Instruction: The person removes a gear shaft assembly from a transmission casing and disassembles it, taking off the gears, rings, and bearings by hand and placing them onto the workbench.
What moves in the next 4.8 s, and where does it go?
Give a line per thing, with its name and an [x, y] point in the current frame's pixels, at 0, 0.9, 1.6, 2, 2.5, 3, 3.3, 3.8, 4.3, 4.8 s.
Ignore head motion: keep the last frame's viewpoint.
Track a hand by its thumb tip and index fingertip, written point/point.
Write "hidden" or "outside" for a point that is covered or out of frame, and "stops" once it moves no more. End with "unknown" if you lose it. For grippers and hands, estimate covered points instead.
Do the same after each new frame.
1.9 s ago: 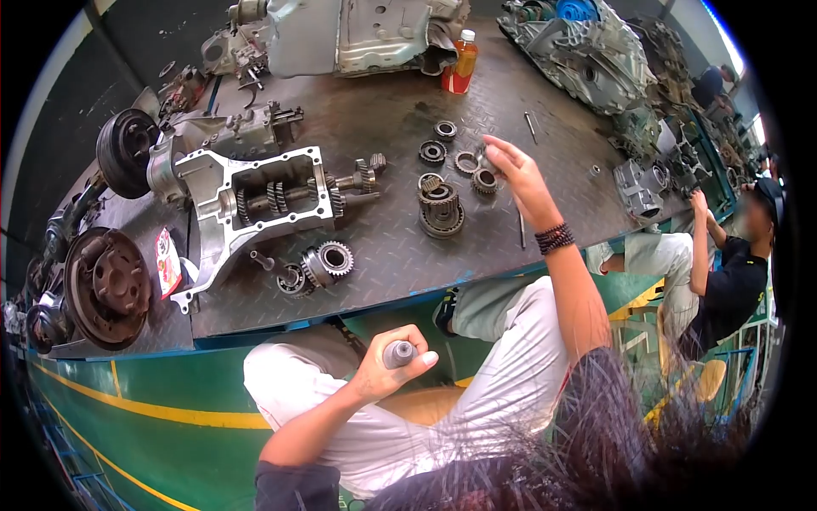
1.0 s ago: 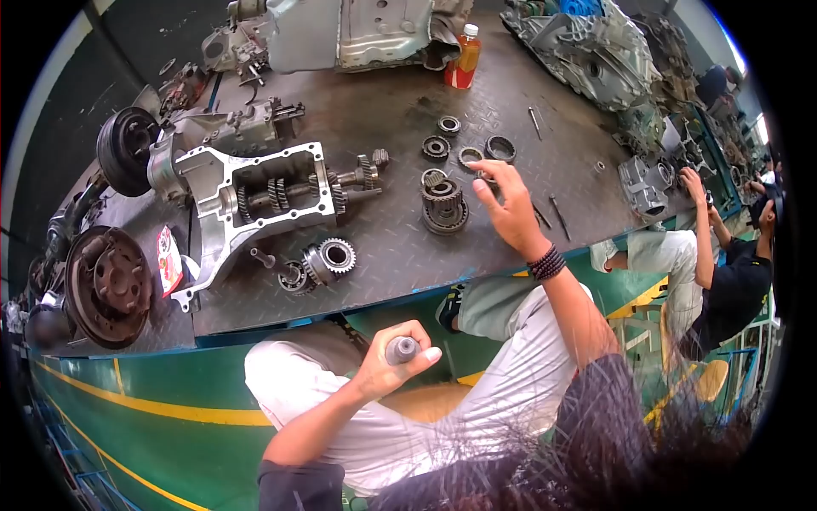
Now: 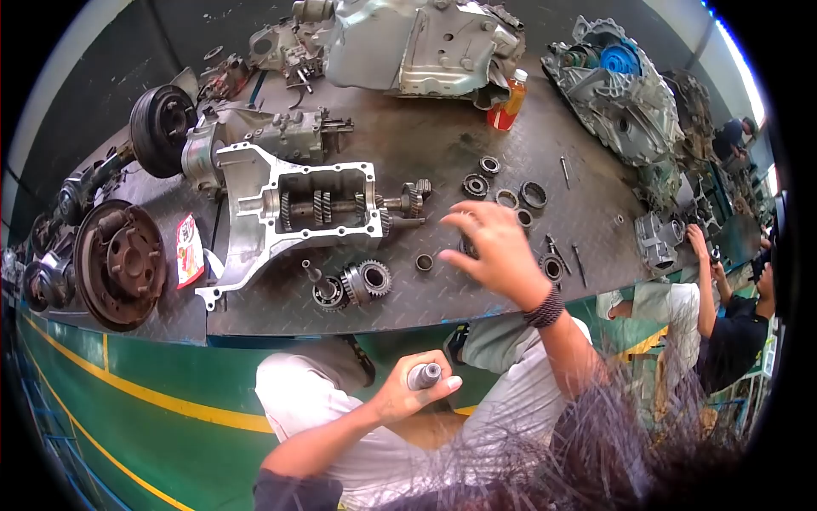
large toothed ring: [480, 253] [480, 253] [489, 236] [543, 212] [579, 206] [435, 157] [434, 163] stops
thin synchronizer ring: hidden hidden hidden [477, 249] [477, 249] [477, 249] [477, 249] [474, 249] [434, 223] [433, 224]
right hand: [447, 256]/[453, 220] [547, 217]/[564, 197] [487, 259]/[484, 203] [562, 185]/[519, 194] [566, 201]/[583, 187] [423, 168]/[433, 141] [430, 156]/[440, 137] [481, 263]/[466, 229] [436, 240]/[429, 200] [474, 269]/[468, 232]

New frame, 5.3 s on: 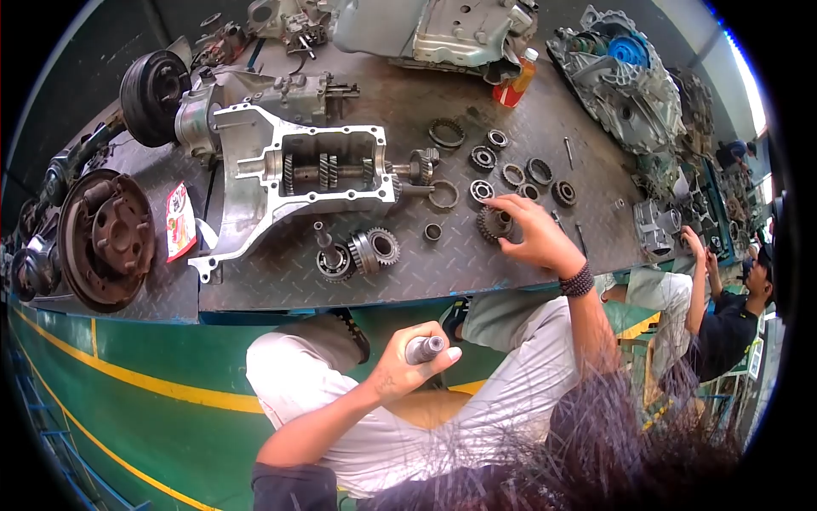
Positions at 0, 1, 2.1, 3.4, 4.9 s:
silver synchronizer sleeve: [363, 252] [363, 252] [416, 214] [416, 256] [378, 267]
shiny toothed gear: [382, 245] [382, 245] [417, 209] [439, 213] [483, 233]
right hand: [506, 241]/[489, 204] [449, 236]/[435, 217] [412, 238]/[422, 186] [417, 281]/[429, 238] [494, 246]/[479, 220]

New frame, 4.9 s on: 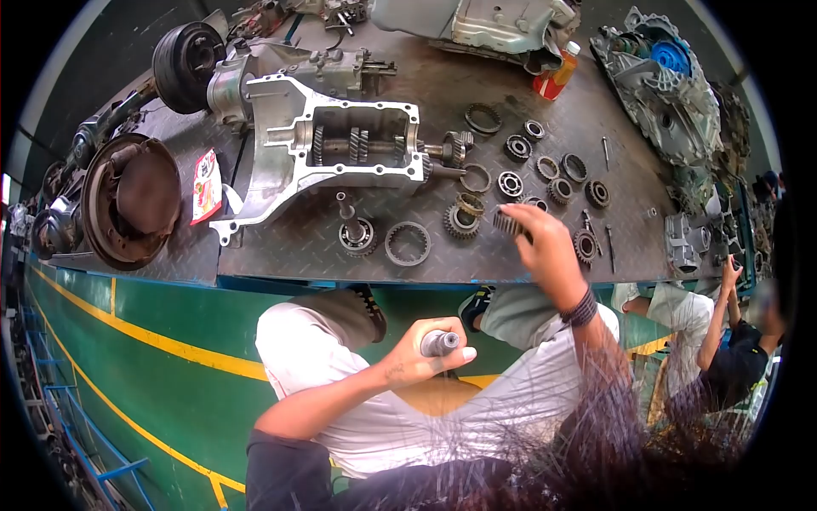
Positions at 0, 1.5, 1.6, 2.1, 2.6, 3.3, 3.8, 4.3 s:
steel main shaft: [439, 344] [408, 345] [405, 344] [339, 311] [351, 296] [371, 296] [379, 297] [384, 300]
input shaft with gear and bearing: [355, 229] [375, 219] [381, 211] [442, 248] [436, 259] [439, 263] [442, 265] [463, 245]
shiny toothed gear: [511, 222] [490, 245] stops
left hand: [474, 354]/[455, 356] [445, 363]/[431, 361] [444, 362]/[430, 358] [405, 314]/[342, 229] [411, 304]/[373, 237] [409, 302]/[391, 243] [406, 301]/[397, 248] [433, 325]/[393, 235]
right hand: [520, 238]/[508, 208] [366, 210]/[357, 212] [380, 197]/[363, 200] [453, 227]/[424, 221] [450, 246]/[429, 230] [445, 253]/[435, 234] [436, 257]/[436, 237] [487, 218]/[457, 212]

